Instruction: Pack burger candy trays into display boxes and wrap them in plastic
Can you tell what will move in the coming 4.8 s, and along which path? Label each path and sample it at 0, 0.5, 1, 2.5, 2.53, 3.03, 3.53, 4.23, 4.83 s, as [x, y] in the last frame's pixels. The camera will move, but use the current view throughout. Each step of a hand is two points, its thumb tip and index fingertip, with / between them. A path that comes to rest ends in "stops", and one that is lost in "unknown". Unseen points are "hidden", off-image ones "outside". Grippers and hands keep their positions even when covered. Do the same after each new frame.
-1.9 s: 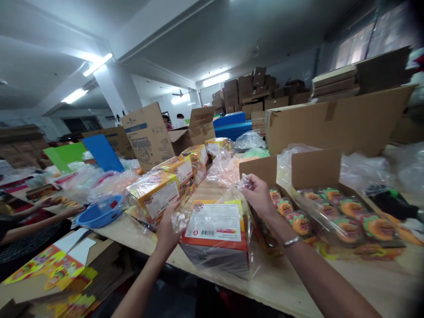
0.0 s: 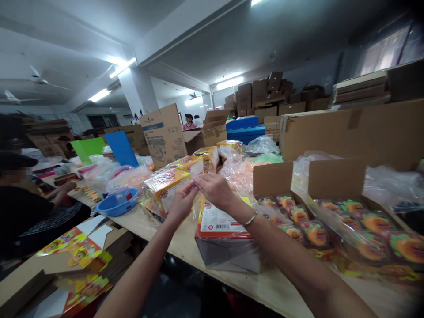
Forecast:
yellow and red candy display box: [227, 233] [227, 233] [227, 233] [227, 233] [227, 233] [227, 233] [227, 221] [223, 223] [222, 224]
clear plastic bag: [224, 216] [227, 217] [223, 215] [224, 200] [223, 201] [228, 198] [220, 208] [217, 221] [221, 225]
left hand: [202, 187]/[203, 186] [199, 177]/[195, 182] [186, 165]/[183, 163] [183, 162]/[183, 165] [184, 162]/[184, 165] [195, 164]/[196, 164] unknown
right hand: [198, 184]/[194, 182] [332, 148]/[309, 160] outside/[366, 285] [256, 152]/[261, 156] [255, 153]/[260, 157] [262, 163]/[265, 166] [224, 230]/[223, 225] [217, 216]/[220, 218] [220, 214]/[220, 216]

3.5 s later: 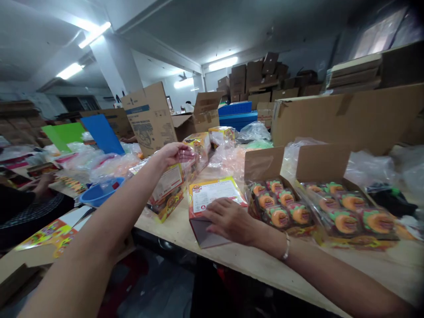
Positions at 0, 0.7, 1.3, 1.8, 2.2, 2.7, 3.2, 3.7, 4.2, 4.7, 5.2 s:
yellow and red candy display box: [216, 208] [213, 210] [212, 210] [212, 209] [215, 210] [215, 208] [218, 209] [219, 205] [220, 203] [227, 202] [238, 205]
clear plastic bag: [209, 194] [206, 208] [211, 211] [213, 209] [215, 208] [216, 206] [219, 207] [218, 206] [218, 204] [221, 203] [224, 208]
right hand: [214, 216]/[213, 211] [208, 202]/[210, 204] [210, 200]/[210, 203] [205, 201]/[209, 202] [206, 199]/[207, 202] [217, 199]/[214, 196] [238, 199]/[240, 211] [239, 207]/[243, 216] [244, 217]/[246, 212] [243, 204]/[242, 210] [249, 207]/[245, 211]

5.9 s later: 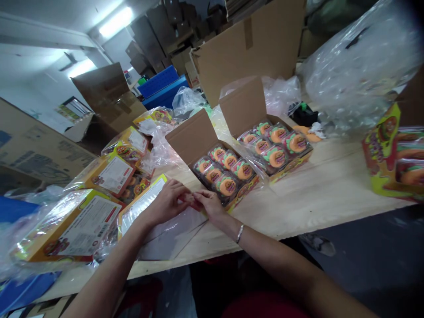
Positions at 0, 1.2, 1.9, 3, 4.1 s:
yellow and red candy display box: [160, 223] [158, 225] [146, 233] [153, 235] [155, 230]
clear plastic bag: [162, 223] [160, 225] [140, 237] [148, 241] [150, 237]
left hand: [190, 200]/[192, 194] [185, 204]/[184, 206] unknown
right hand: [192, 194]/[193, 197] [180, 194]/[191, 202] [162, 232]/[154, 234] [127, 288]/[135, 275] [127, 282]/[135, 277]

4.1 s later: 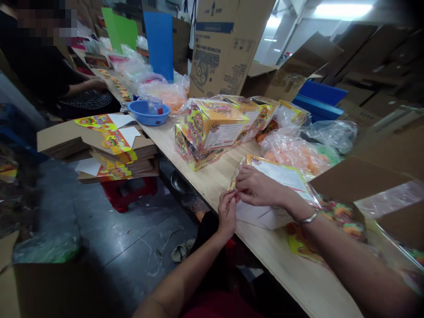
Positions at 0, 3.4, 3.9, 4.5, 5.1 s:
yellow and red candy display box: [275, 193] [244, 78] [299, 111] stops
clear plastic bag: [272, 193] [207, 89] [208, 84] [208, 84] hidden
open display box of burger candy: [344, 212] [344, 212] [344, 212] [344, 212] [327, 223]
left hand: [234, 198]/[238, 196] [182, 63]/[196, 80] [222, 164]/[222, 163] [215, 155]/[218, 149] [321, 206]/[314, 207]
right hand: [238, 194]/[242, 199] [227, 107]/[246, 91] [226, 155]/[226, 147] [376, 245]/[370, 233] [377, 262]/[368, 256]

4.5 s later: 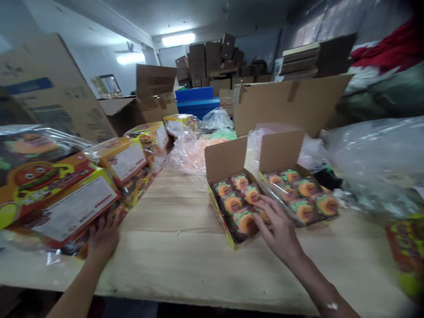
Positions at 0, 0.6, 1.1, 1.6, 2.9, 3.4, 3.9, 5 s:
open display box of burger candy: [235, 196] [242, 213] [265, 240] [237, 234] stops
clear plastic bag: hidden hidden hidden hidden [299, 238] outside outside outside
left hand: [116, 227]/[120, 213] [223, 203]/[226, 202] [237, 227]/[237, 223] [225, 191]/[213, 179] [305, 280]/[329, 269] [230, 312]/outside [216, 317]/[209, 297] outside
right hand: [256, 215]/[251, 206] [267, 226]/[262, 225] [308, 266]/[302, 268] [308, 201]/[308, 182] [313, 262]/[303, 264] [261, 222]/[259, 210] [324, 249]/[313, 242] [319, 299]/[302, 303]

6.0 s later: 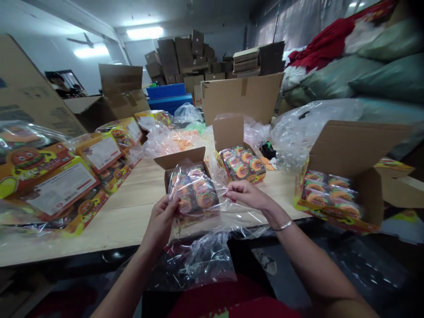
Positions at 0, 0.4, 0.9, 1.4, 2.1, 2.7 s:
clear plastic bag: [202, 225] [210, 212] [203, 235] [210, 214] [204, 216] [196, 233]
left hand: [184, 199]/[180, 206] [160, 215]/[157, 217] [170, 199]/[171, 201] [183, 231]/[184, 228] [165, 211]/[162, 220] [188, 236]/[182, 231]
right hand: [225, 194]/[229, 200] [240, 177]/[242, 179] [234, 182]/[232, 171] [220, 162]/[221, 168] [242, 168]/[245, 159] [187, 189]/[192, 195]

